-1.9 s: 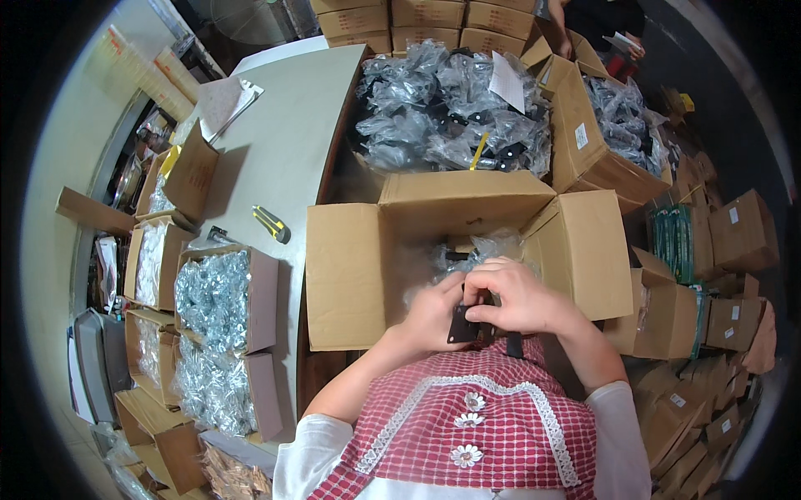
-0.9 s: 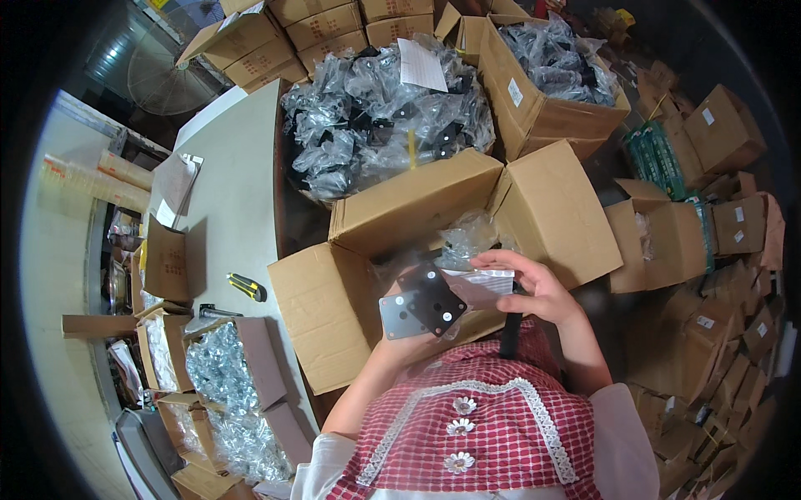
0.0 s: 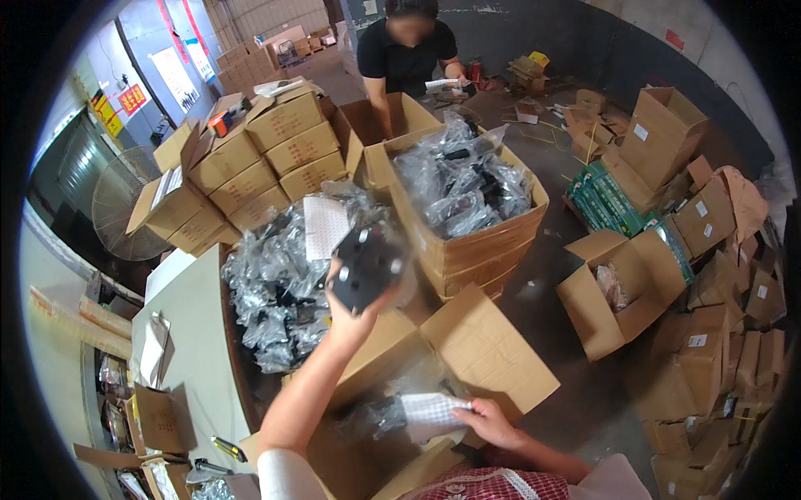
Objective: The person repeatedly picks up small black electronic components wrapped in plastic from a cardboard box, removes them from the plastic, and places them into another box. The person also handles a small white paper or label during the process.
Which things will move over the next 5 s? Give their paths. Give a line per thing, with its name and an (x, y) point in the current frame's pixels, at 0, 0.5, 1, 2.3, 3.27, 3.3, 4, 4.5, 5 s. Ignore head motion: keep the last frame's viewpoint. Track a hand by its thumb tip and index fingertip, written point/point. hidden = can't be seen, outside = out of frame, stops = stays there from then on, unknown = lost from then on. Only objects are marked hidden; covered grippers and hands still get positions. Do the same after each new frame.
bunch of black metal legs in plastic: (367, 266) (478, 203) (459, 207) hidden hidden hidden hidden hidden hidden
white sticker sheet: (433, 414) (424, 427) (467, 389) (461, 420) (487, 376) (481, 376) (410, 375) stops
bunch of black metal legs in plastic: hidden hidden hidden hidden hidden hidden (357, 437) (357, 437) (357, 416)
left hand: (395, 282)/(374, 238) (467, 224)/(464, 192) (390, 436)/(446, 304) (309, 470)/(310, 451) (411, 427)/(405, 415) (414, 431)/(411, 420) (381, 454)/(381, 451) (372, 464)/(368, 450) (383, 466)/(380, 459)
right hand: (453, 412)/(448, 409) (448, 417)/(441, 409) (479, 388)/(477, 386) (472, 417)/(458, 411) (501, 393)/(500, 376) (491, 394)/(490, 376) (422, 431)/(399, 418) (419, 415)/(408, 411) (410, 403)/(404, 392)

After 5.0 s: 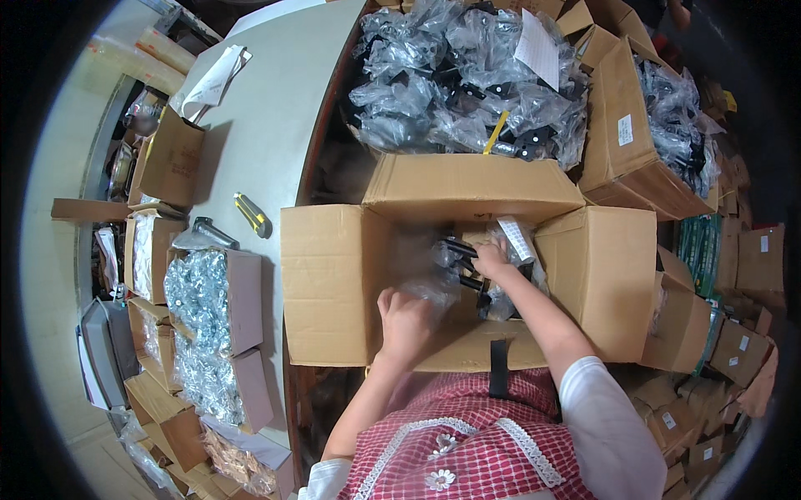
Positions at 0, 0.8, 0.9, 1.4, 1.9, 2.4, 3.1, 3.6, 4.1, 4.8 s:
bunch of black metal legs in plastic: (462, 249) (435, 335) (444, 341) (422, 334) (378, 262) (355, 273) (318, 317) (335, 357) (393, 398) (411, 386)
left hand: (427, 316)/(429, 306) (442, 327)/(445, 321) (450, 335)/(452, 330) (449, 344)/(456, 313) (423, 296)/(420, 289) (408, 284)/(406, 277) (411, 285)/(404, 274) (429, 296)/(425, 284) (459, 347)/(463, 339) (447, 369)/(468, 336)
right hand: (474, 262)/(473, 248) (488, 297)/(482, 293) (482, 299)/(473, 290) (463, 289)/(459, 301) (468, 273)/(469, 262) (456, 296)/(453, 279) (464, 265)/(460, 296) (463, 289)/(465, 276) (461, 274)/(449, 275) (479, 344)/(475, 338)

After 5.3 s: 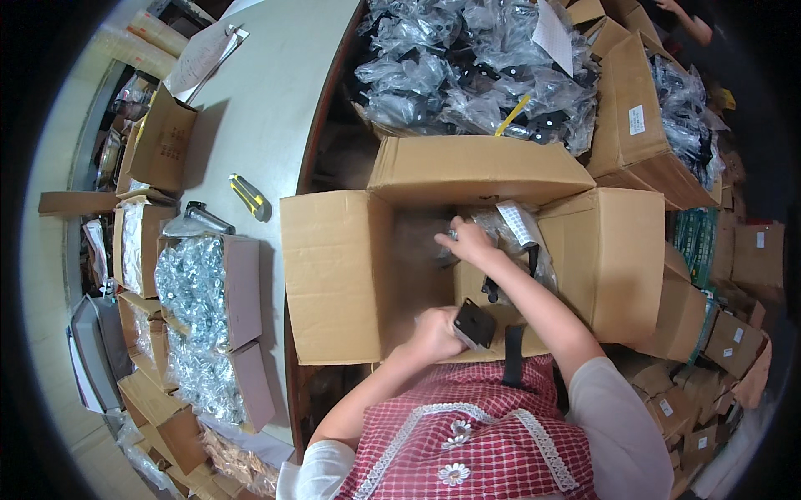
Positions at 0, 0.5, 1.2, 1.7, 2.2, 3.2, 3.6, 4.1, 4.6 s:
white sticker sheet: (518, 224) (518, 224) (518, 224) (518, 224) (518, 224) (510, 220) (503, 268) (488, 335) (476, 362)
bunch of black metal legs in plastic: (473, 324) (465, 315) (451, 315) (462, 317) (479, 349) (465, 289) (429, 289) (393, 312) (375, 339)
left hand: (473, 334)/(466, 325) (458, 319)/(459, 301) (438, 321)/(444, 303) (450, 319)/(458, 306) (477, 355)/(488, 347) (475, 316)/(476, 285) (465, 316)/(458, 260) (419, 356)/(413, 308) (408, 349)/(412, 315)
right hand: (443, 235)/(457, 235) (459, 274)/(460, 282) (482, 264)/(479, 247) (502, 295)/(508, 304) (483, 274)/(489, 284) (510, 223)/(522, 209) (518, 261)/(510, 249) (487, 332)/(477, 306) (478, 350)/(476, 327)

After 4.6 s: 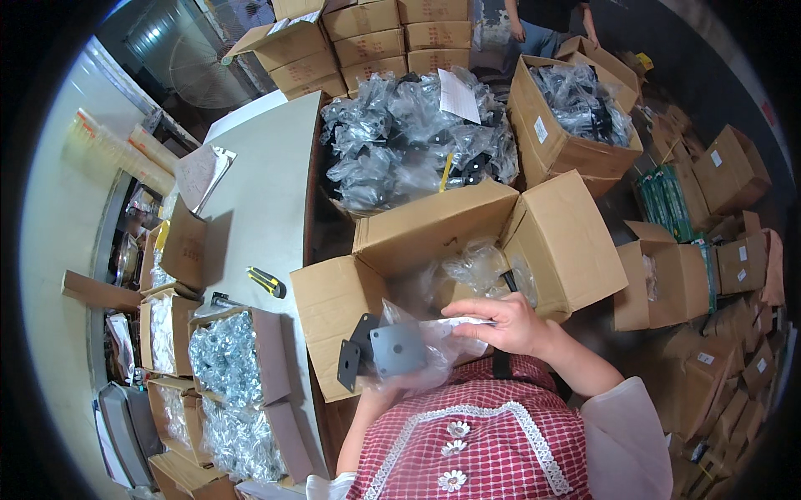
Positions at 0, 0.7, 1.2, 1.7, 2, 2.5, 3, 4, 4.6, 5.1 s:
white sticker sheet: (453, 329) (439, 333) (440, 329) (459, 327) (444, 329) (452, 346) (452, 351) (478, 355) (462, 344) (449, 333)
bunch of black metal legs in plastic: (382, 351) (375, 341) (387, 339) (410, 354) (383, 345) (374, 330) (380, 331) (440, 355) (441, 358) (395, 347)
left hand: (409, 351)/(407, 328) (397, 368)/(394, 343) (421, 362)/(402, 330) (434, 365)/(420, 328) (413, 369)/(407, 332) (389, 359)/(396, 326) (397, 344)/(406, 326) (457, 351)/(444, 330) (457, 355)/(450, 334) (435, 348)/(425, 324)
right hand: (458, 329)/(449, 310) (466, 321)/(450, 310) (458, 325)/(460, 321) (446, 321)/(442, 311) (458, 327)/(444, 313) (456, 334)/(451, 323) (460, 332)/(457, 324) (444, 330)/(428, 328) (436, 314)/(437, 304) (463, 326)/(447, 314)

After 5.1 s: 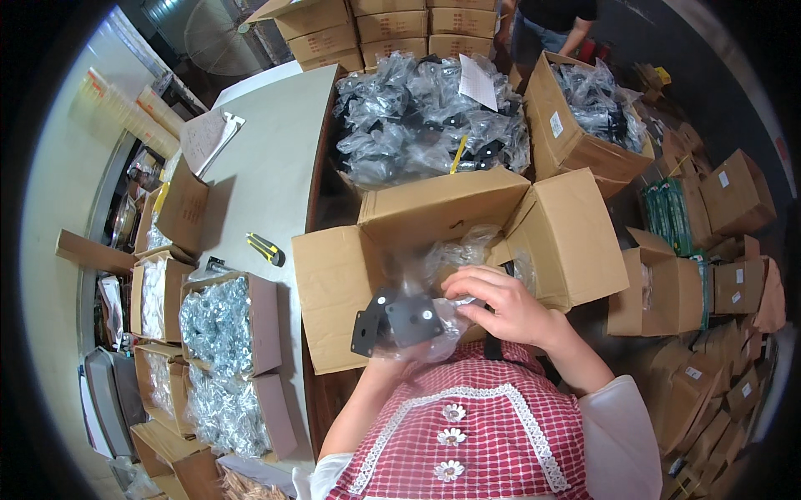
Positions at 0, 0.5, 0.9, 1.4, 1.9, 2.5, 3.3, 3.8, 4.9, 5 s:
white sticker sheet: (453, 312) (447, 314) (442, 302) (437, 299) (426, 296) (428, 307) (433, 307) (451, 301) (487, 319) (487, 318)
bunch of black metal legs in plastic: (396, 322) (382, 319) (392, 322) (385, 318) (390, 320) (371, 313) (383, 302) (392, 300) (442, 312) (441, 311)
left hand: (437, 327)/(428, 302) (386, 326)/(398, 301) (411, 334)/(412, 304) (407, 331)/(402, 303) (404, 334)/(401, 309) (392, 340)/(400, 312) (400, 331)/(407, 310) (420, 318)/(408, 293) (476, 316)/(470, 288) (478, 317)/(474, 289)
right hand: (468, 306)/(453, 293) (458, 310)/(460, 296) (453, 315)/(450, 298) (453, 310)/(450, 293) (456, 309)/(447, 291) (453, 316)/(447, 298) (459, 317)/(445, 306) (475, 285)/(473, 278) (500, 294)/(491, 263) (502, 302)/(494, 269)

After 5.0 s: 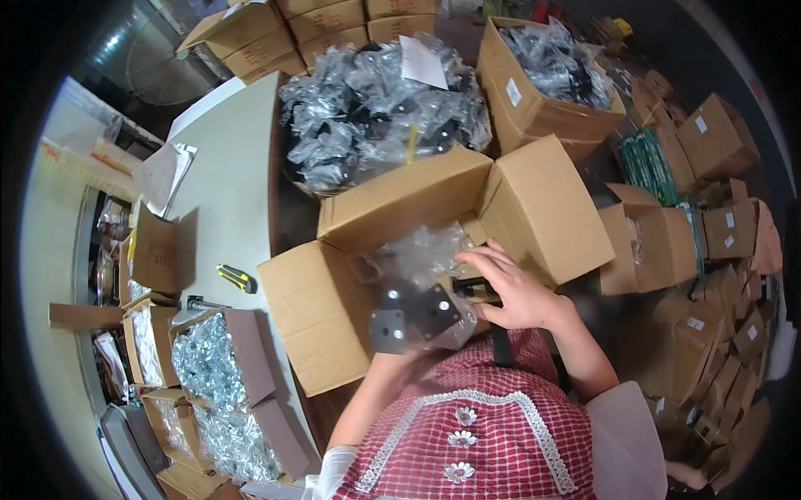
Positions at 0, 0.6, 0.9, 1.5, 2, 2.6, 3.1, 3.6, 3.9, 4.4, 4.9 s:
white sticker sheet: (463, 317) (491, 223) (513, 217) (504, 217) (496, 234) hidden hidden hidden hidden hidden (412, 289)
bunch of black metal legs in plastic: (413, 317) (415, 194) (501, 47) (544, 49) hidden hidden hidden hidden hidden hidden hidden
left hand: (453, 318)/(444, 289) (428, 203)/(432, 188) (519, 70)/(511, 62) (553, 65)/(538, 32) (488, 242)/(501, 199) (537, 279)/(543, 257) (543, 292)/(550, 272) (537, 287)/(544, 272) (536, 286)/(543, 272) (493, 252)/(500, 239) (373, 271)/(371, 261)
right hand: (477, 296)/(462, 264) (529, 232)/(525, 220) (535, 233)/(531, 219) (527, 234)/(520, 220) (510, 240)/(510, 227) (495, 262)/(504, 257) (474, 260)/(483, 254) (466, 254)/(475, 248) (466, 251)/(475, 244) (435, 244)/(441, 237) (412, 268)/(411, 254)

